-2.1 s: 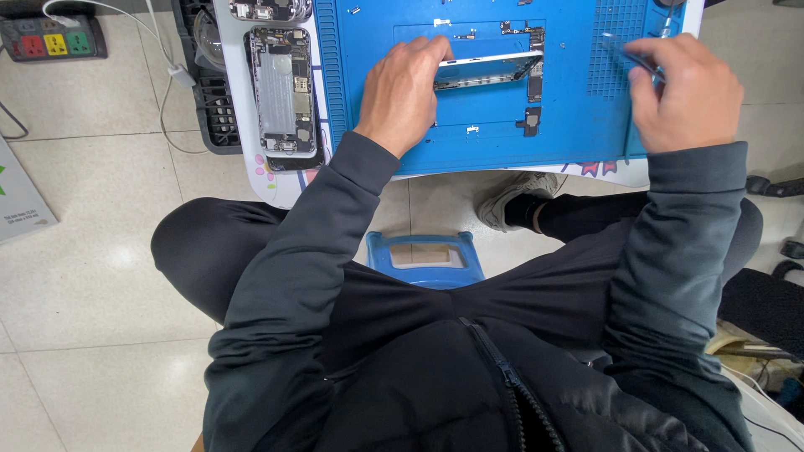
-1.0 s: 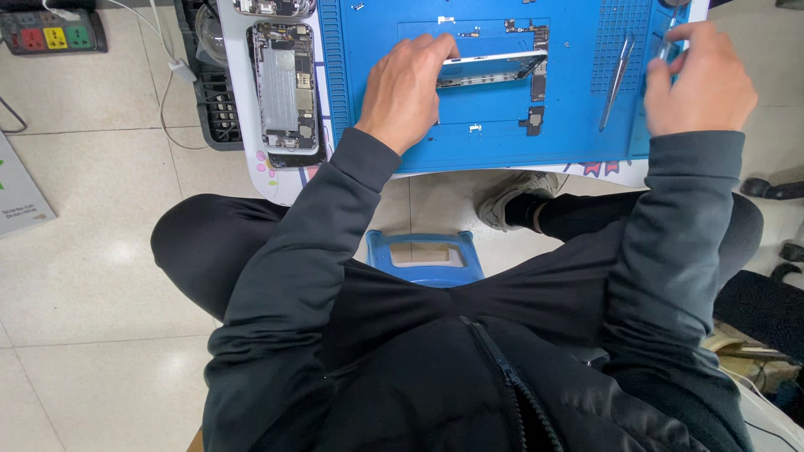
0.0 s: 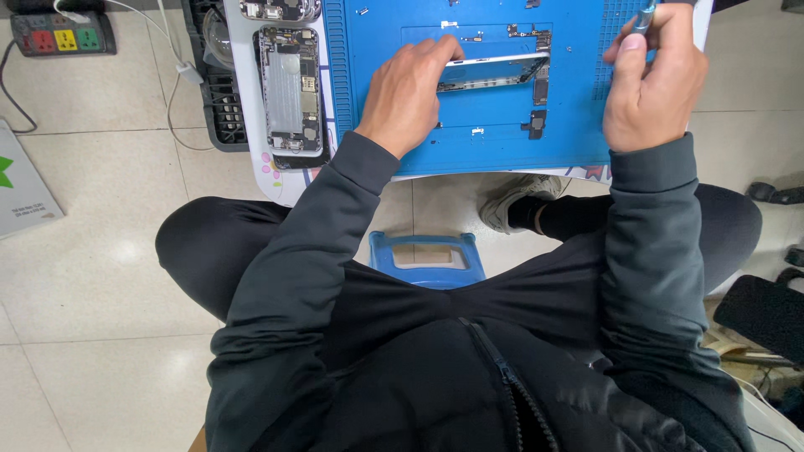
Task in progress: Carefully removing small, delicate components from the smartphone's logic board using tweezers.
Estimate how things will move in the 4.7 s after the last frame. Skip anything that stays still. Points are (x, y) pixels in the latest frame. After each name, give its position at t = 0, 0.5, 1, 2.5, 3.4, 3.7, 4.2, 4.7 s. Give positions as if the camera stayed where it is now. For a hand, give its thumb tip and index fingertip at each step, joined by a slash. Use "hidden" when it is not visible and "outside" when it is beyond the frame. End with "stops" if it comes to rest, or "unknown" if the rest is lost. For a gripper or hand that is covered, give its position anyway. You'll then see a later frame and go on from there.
blue precision screwdriver: (643, 20) (553, 86) (530, 57) (497, 63) (470, 71) stops
silver smartphone housing: (494, 72) (493, 71) (488, 77) (475, 76) (451, 79) stops
left hand: (414, 83)/(454, 59) (430, 82)/(454, 61) (423, 84)/(452, 69) (428, 93)/(455, 49) (416, 91)/(433, 78) stops
right hand: (637, 33)/(630, 40) (543, 80)/(554, 79) (541, 40)/(533, 45) (486, 52)/(488, 60) (449, 67)/(460, 70) stops

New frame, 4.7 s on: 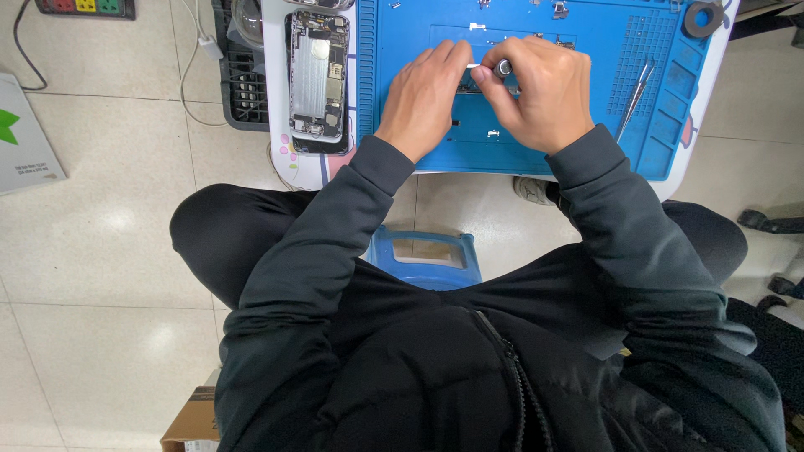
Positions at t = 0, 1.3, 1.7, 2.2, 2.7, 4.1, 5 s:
left hand: (438, 93)/(457, 75) (438, 84)/(459, 68) (437, 89)/(461, 64) (439, 89)/(463, 59) (442, 82)/(461, 64) (447, 79)/(467, 57) (449, 79)/(463, 61)
right hand: (477, 67)/(488, 70) (462, 53)/(475, 53) (463, 54)/(474, 48) (484, 53)/(475, 49) (473, 58)/(478, 52) (483, 62)/(482, 57) (472, 70)/(477, 59)

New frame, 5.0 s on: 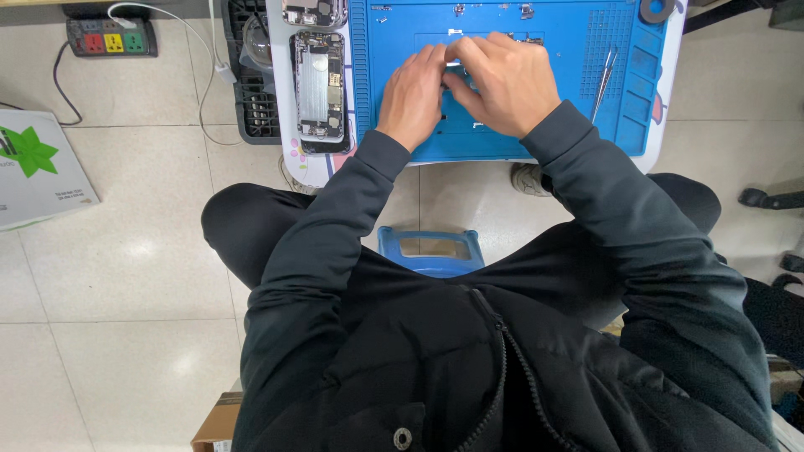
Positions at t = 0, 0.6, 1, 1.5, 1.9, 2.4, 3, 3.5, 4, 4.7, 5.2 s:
blue precision screwdriver: hidden (468, 74) (474, 72) (484, 85) (482, 85) (483, 87) (483, 87) (483, 87) (496, 65) (474, 73) hidden
silver smartphone housing: (455, 72) (454, 75) (456, 75) (459, 78) (461, 76) (460, 75) (459, 75) (460, 75) (470, 78) (458, 77) (447, 84)
left hand: (433, 80)/(444, 63) (435, 83)/(443, 67) (431, 85)/(444, 68) (435, 89)/(441, 78) (450, 96)/(441, 77) (453, 94)/(443, 77) (453, 93)/(444, 75) (453, 95)/(443, 78) (427, 91)/(443, 76) (432, 106)/(445, 73) (422, 96)/(437, 86)
right hand: (449, 67)/(453, 58) (459, 64)/(455, 58) (462, 65)/(462, 58) (465, 79)/(469, 74) (467, 80)/(476, 78) (466, 82)/(475, 79) (465, 81)/(474, 79) (469, 80)/(475, 77) (476, 57)/(480, 52) (460, 65)/(458, 62) (433, 55)/(441, 50)

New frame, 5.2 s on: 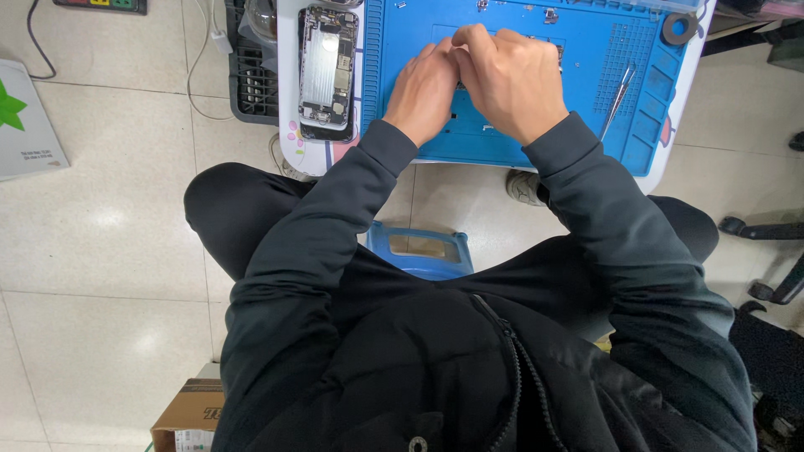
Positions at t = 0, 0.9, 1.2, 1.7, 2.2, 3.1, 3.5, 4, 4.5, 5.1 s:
right hand: (455, 47)/(463, 43) (458, 46)/(464, 34) (458, 46)/(467, 42) (463, 49)/(469, 42) (471, 50)/(468, 43) (478, 53)/(473, 46) (480, 52)/(475, 47) (485, 54)/(480, 45) (480, 54)/(476, 49) (472, 57)/(475, 51)

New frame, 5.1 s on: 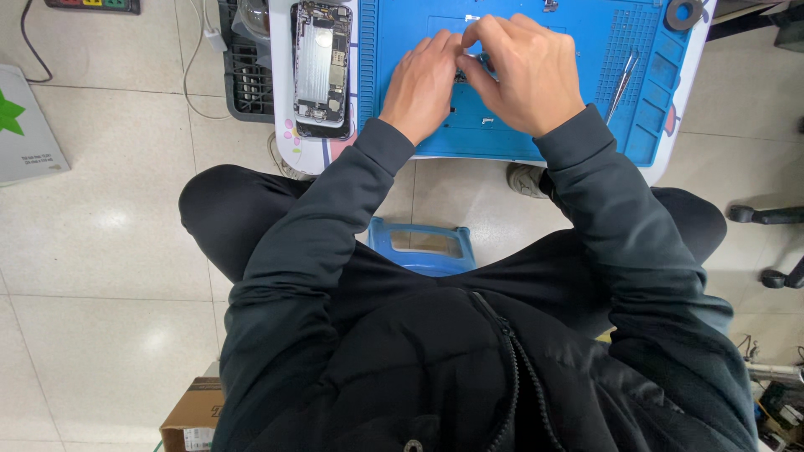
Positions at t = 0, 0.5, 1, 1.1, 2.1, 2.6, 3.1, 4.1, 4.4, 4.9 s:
blue precision screwdriver: (485, 59) (485, 60) (484, 59) (485, 59) (488, 71) (489, 73) (489, 75) (503, 78) (591, 34) (717, 46)
silver smartphone housing: (464, 70) (467, 69) (467, 68) (467, 68) (471, 70) (471, 69) (467, 67) (477, 70) (508, 70) (512, 72)
left hand: (438, 78)/(456, 61) (435, 81)/(454, 61) (438, 77)/(456, 58) (438, 79)/(456, 59) (439, 77)/(454, 63) (443, 74)/(454, 63) (448, 82)/(454, 64) (452, 85)/(454, 65) (450, 81)/(454, 66) (465, 80)/(460, 68)
right hand: (467, 49)/(471, 44) (481, 49)/(471, 45) (482, 53)/(471, 44) (483, 53)/(473, 43) (481, 69)/(477, 58) (481, 69)/(479, 58) (480, 68)/(482, 70) (492, 66)/(490, 65) (587, 29)/(597, 30) (713, 47)/(724, 36)

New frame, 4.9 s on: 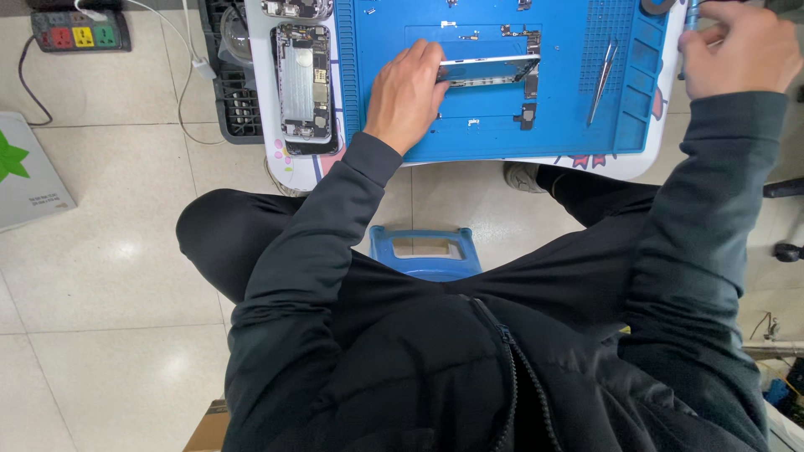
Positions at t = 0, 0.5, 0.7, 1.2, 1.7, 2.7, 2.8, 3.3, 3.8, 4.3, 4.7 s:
metal tweezers: (602, 84) (602, 84) (602, 84) (601, 77) (597, 44) (517, 61) (509, 65) (471, 79) stops
blue precision screwdriver: (690, 25) (663, 56) (658, 59) hidden hidden (651, 58) stops
right hand: (687, 26)/(696, 15) (657, 53)/(674, 42) (654, 49)/(673, 42) (605, 54)/(633, 72) (609, 66)/(625, 61) (496, 83)/(497, 81) (488, 81)/(486, 88) (463, 90)/(464, 89) stops

